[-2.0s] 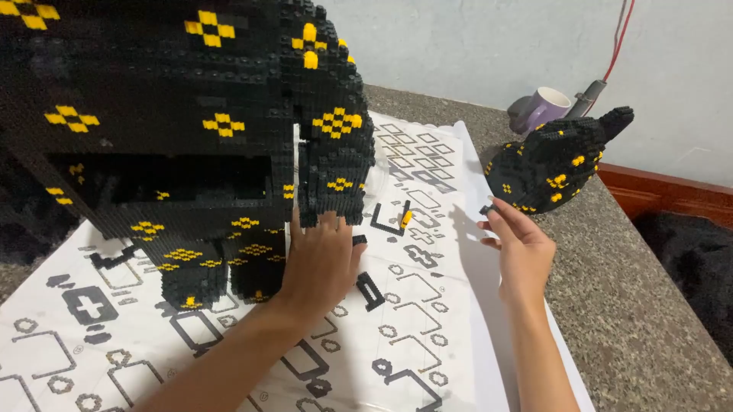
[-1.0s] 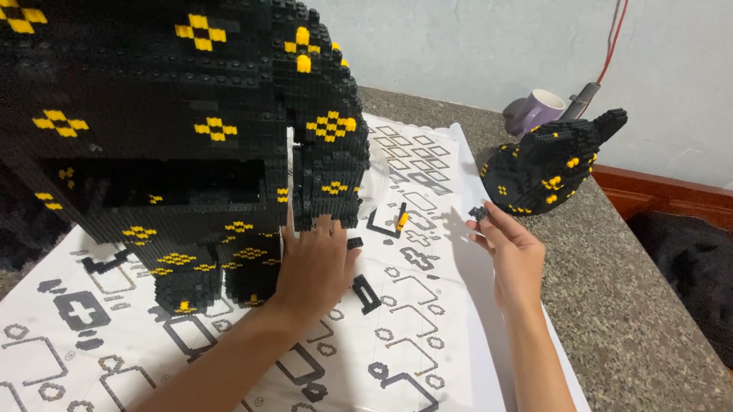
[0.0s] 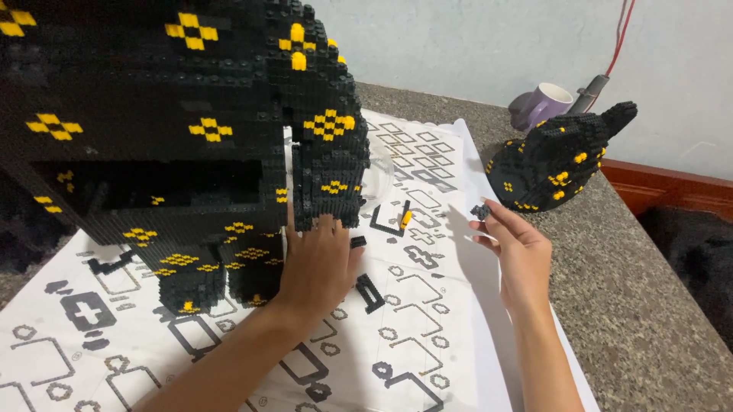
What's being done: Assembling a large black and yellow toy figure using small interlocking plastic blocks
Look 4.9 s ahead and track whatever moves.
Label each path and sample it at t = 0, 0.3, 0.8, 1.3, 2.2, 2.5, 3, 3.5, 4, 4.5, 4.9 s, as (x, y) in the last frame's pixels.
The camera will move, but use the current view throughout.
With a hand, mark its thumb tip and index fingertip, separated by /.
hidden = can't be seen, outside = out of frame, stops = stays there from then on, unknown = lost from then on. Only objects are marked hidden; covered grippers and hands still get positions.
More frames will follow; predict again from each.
black rectangular block frame: (369, 293) (369, 293) (369, 293) (369, 293) (369, 293) (369, 293) (369, 293) (371, 292) (384, 270) (383, 268) (387, 274)
left hand: (366, 247)/(344, 237) (360, 246)/(341, 234) (367, 248)/(344, 243) (369, 245)/(339, 232) (379, 243)/(345, 238) (376, 243)/(345, 234) (369, 240)/(347, 239) (383, 318)/(372, 273) (382, 288)/(398, 252) (377, 289)/(397, 254) (397, 292)/(403, 256)

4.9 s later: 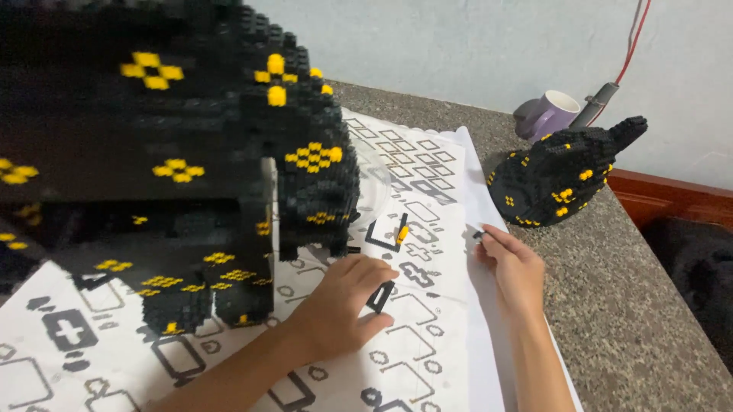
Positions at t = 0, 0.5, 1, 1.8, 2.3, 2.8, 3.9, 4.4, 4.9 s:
small black block cluster: (478, 235) (458, 219) (457, 221) (471, 213) (469, 215) (467, 225) (466, 223) (461, 223) (484, 219)
clear plastic bowl of blocks: (366, 191) (366, 191) (366, 191) (366, 191) (366, 191) (366, 195) (375, 205) (376, 207) (372, 198)
left hand: (388, 319)/(396, 281) (395, 302)/(400, 270) (391, 300)/(396, 267) (380, 264)/(384, 238) (377, 263)/(375, 230) (368, 270)/(367, 238) (381, 265)/(366, 229) (379, 263)/(365, 238) (377, 250)/(371, 235)
right hand: (486, 239)/(482, 227) (466, 229)/(462, 216) (468, 228)/(460, 216) (483, 219)/(474, 210) (482, 219)/(472, 210) (473, 222)/(467, 207) (473, 216)/(473, 200) (468, 217)/(466, 206) (490, 213)/(486, 207)

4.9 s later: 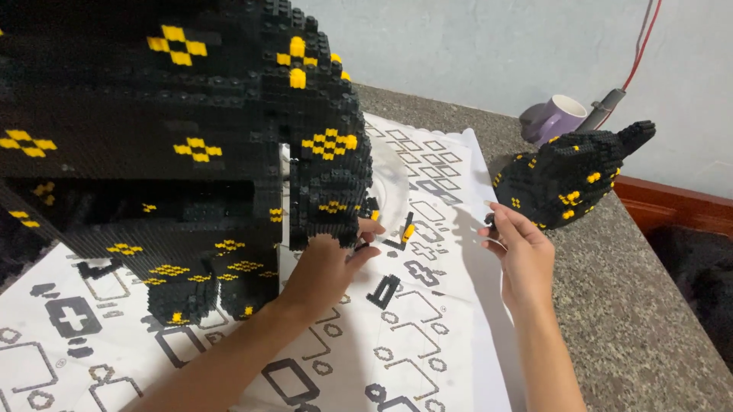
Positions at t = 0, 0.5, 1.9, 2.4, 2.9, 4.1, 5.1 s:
thin black block piece: (362, 246) hidden hidden hidden hidden (385, 265) (388, 266)
left hand: (383, 247)/(377, 232) (395, 274)/(402, 267) (404, 284)/(413, 278) (401, 282)/(409, 281) (398, 276)/(406, 276) (388, 273)/(398, 249) (389, 274)/(397, 257)
right hand: (497, 214)/(492, 208) (500, 216)/(495, 210) (478, 215)/(472, 222) (462, 218)/(450, 213) (463, 219)/(452, 204) stops

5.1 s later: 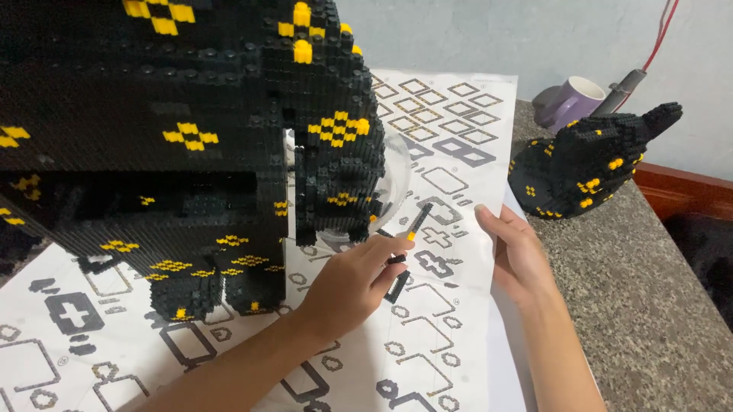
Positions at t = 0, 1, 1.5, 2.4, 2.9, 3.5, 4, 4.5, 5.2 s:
small black block cluster: hidden (430, 240) (414, 251) (416, 250) (414, 254) stops
right hand: (480, 211)/(467, 192) (439, 233)/(440, 196) (420, 252)/(428, 200) (427, 247)/(416, 233) (424, 247)/(417, 235) (422, 258)/(413, 234) (424, 257)/(413, 239) (427, 255)/(418, 237) (423, 255)/(420, 238)

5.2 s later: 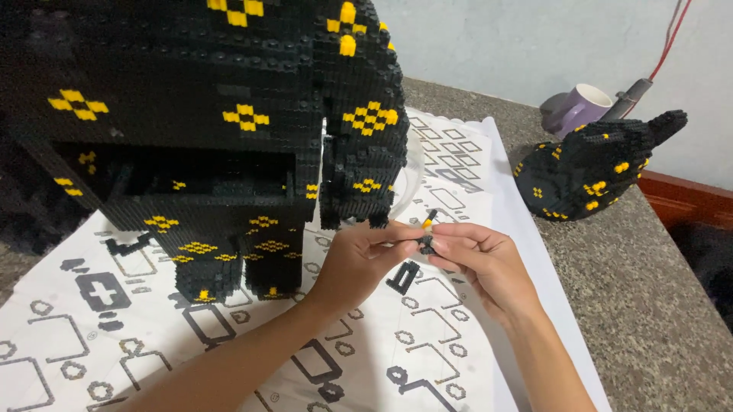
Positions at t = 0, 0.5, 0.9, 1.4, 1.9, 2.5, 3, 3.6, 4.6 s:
small black block cluster: (426, 245) (424, 245) (422, 249) (429, 280) (428, 294) (426, 291) (447, 231) (536, 197) (531, 198)
thin black block piece: (417, 240) (416, 241) (415, 245) (425, 275) (424, 286) (418, 274) hidden hidden hidden
left hand: (413, 245)/(422, 231) (414, 244)/(420, 230) (408, 247)/(416, 236) (416, 273)/(433, 273) (424, 286)/(435, 287) (429, 280)/(436, 283) (407, 253)/(412, 215) (399, 253)/(407, 233) (394, 253)/(397, 225)
right hand: (437, 246)/(434, 230) (436, 247)/(432, 231) (433, 250)/(427, 234) (437, 285)/(452, 273) (436, 297)/(459, 285) (433, 296)/(457, 281) (461, 248)/(455, 224) (536, 209)/(535, 196) (537, 205)/(534, 191)

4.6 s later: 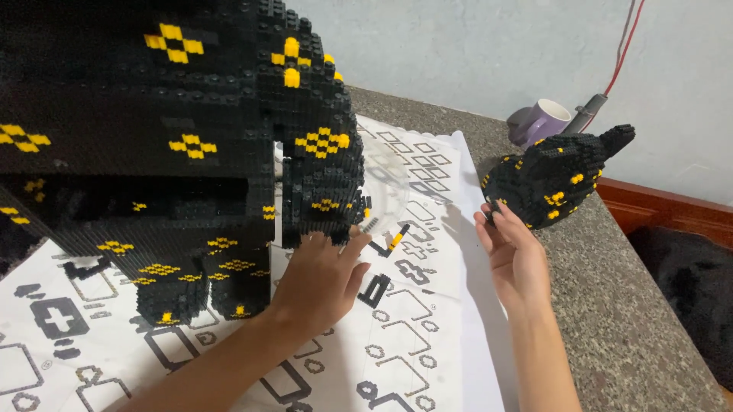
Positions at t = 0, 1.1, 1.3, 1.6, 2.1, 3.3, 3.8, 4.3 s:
small black block cluster: (493, 211) (409, 228) (407, 231) (414, 234) (412, 241) (378, 256) (398, 240) (393, 242)
left hand: (363, 267)/(365, 239) (362, 274)/(363, 256) (363, 265)/(362, 248) (353, 249)/(349, 250) (366, 244)/(349, 261) (371, 253)/(379, 239) (364, 249)/(368, 242) (363, 249)/(366, 238)
right hand: (497, 217)/(495, 203) (418, 237)/(412, 223) (411, 238)/(408, 225) (414, 232)/(417, 212) (405, 243)/(409, 209) (374, 274)/(377, 238) (397, 261)/(397, 232) (392, 264)/(395, 230)

